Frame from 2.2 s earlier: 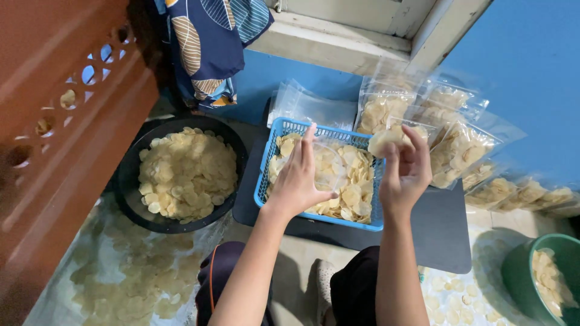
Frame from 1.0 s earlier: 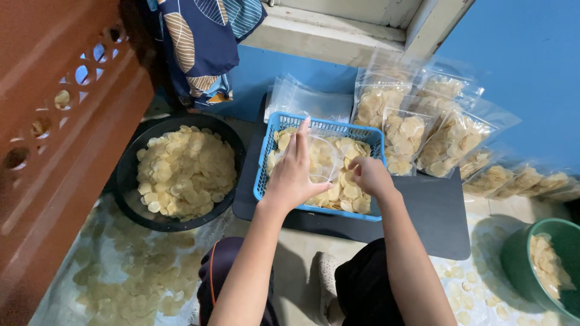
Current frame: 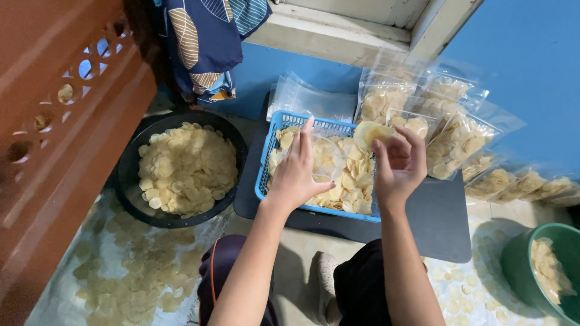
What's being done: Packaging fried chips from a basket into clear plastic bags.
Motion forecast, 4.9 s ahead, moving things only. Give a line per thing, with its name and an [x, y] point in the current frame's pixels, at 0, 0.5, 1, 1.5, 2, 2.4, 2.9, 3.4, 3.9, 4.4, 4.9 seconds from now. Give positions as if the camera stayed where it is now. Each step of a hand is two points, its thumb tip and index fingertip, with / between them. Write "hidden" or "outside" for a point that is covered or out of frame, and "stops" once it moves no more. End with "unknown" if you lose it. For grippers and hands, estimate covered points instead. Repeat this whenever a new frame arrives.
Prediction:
right hand: [377, 140]/[400, 127] [379, 131]/[371, 129] [335, 186]/[346, 171] [337, 192]/[343, 183] [336, 193]/[340, 185] [383, 130]/[384, 121] [347, 137]/[346, 125] [350, 182]/[353, 178] [348, 192]/[353, 182] [348, 171]/[350, 164] [368, 132]/[366, 129]

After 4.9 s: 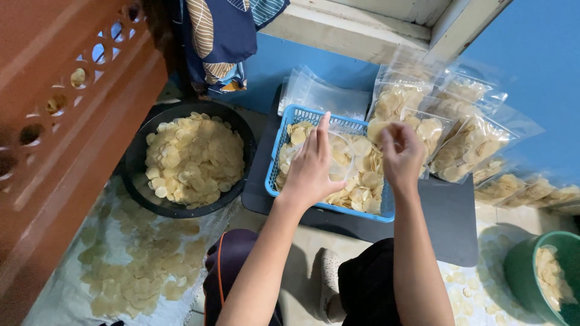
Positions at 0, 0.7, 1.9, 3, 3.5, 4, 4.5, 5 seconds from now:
right hand: [385, 131]/[383, 127] [372, 133]/[371, 131] [348, 161]/[351, 155] [344, 177]/[352, 166] [337, 171]/[342, 166] [335, 164]/[340, 160] [397, 127]/[404, 129] [351, 143]/[342, 139]

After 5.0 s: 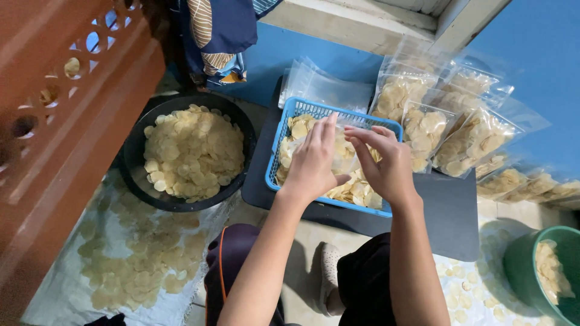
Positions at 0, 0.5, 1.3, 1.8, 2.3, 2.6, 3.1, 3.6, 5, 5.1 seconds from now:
pale yellow fried chip: hidden hidden hidden hidden [367, 143] [396, 119] hidden hidden hidden hidden
pale yellow fried chip: hidden hidden hidden hidden hidden hidden hidden hidden [372, 141] [379, 131]
right hand: [353, 137]/[345, 132] [368, 167]/[369, 163] [376, 167]/[373, 169] [376, 162]/[372, 152] [372, 150]/[379, 143] [401, 119]/[397, 120] [366, 123]/[362, 131] [371, 159]/[372, 149] [375, 145]/[378, 133] [381, 133]/[390, 110]

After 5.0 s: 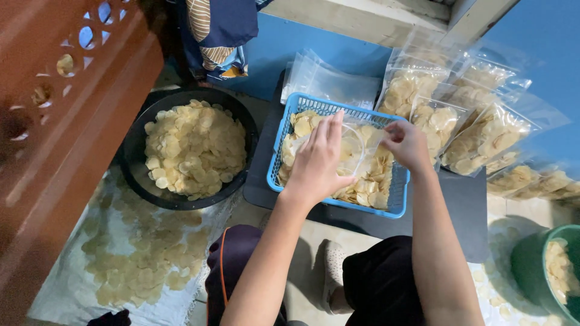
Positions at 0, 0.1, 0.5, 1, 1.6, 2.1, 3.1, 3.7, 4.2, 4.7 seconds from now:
pale yellow fried chip: [378, 138] [385, 129] [356, 144] hidden hidden hidden hidden hidden hidden hidden
left hand: [350, 176]/[340, 107] [351, 177]/[341, 107] [353, 178]/[341, 107] [346, 173]/[332, 107] [343, 172]/[327, 108] stops
right hand: [381, 142]/[384, 130] [388, 131]/[397, 107] [366, 138]/[368, 118] [373, 147]/[372, 140] [349, 169]/[359, 163] [346, 171]/[352, 161] [353, 185]/[364, 164] [393, 123]/[393, 108] [386, 121]/[384, 114] [363, 162]/[365, 157]

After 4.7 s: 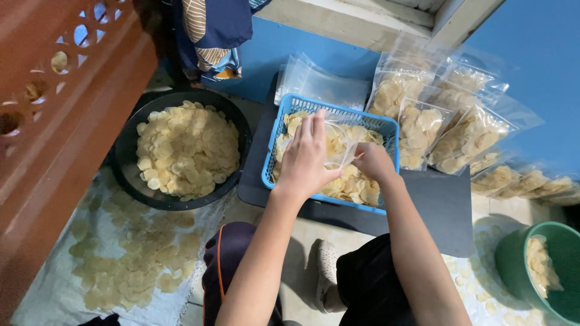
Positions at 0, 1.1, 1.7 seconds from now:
right hand: [355, 162]/[356, 158] [369, 198]/[367, 184] [365, 160]/[370, 149]

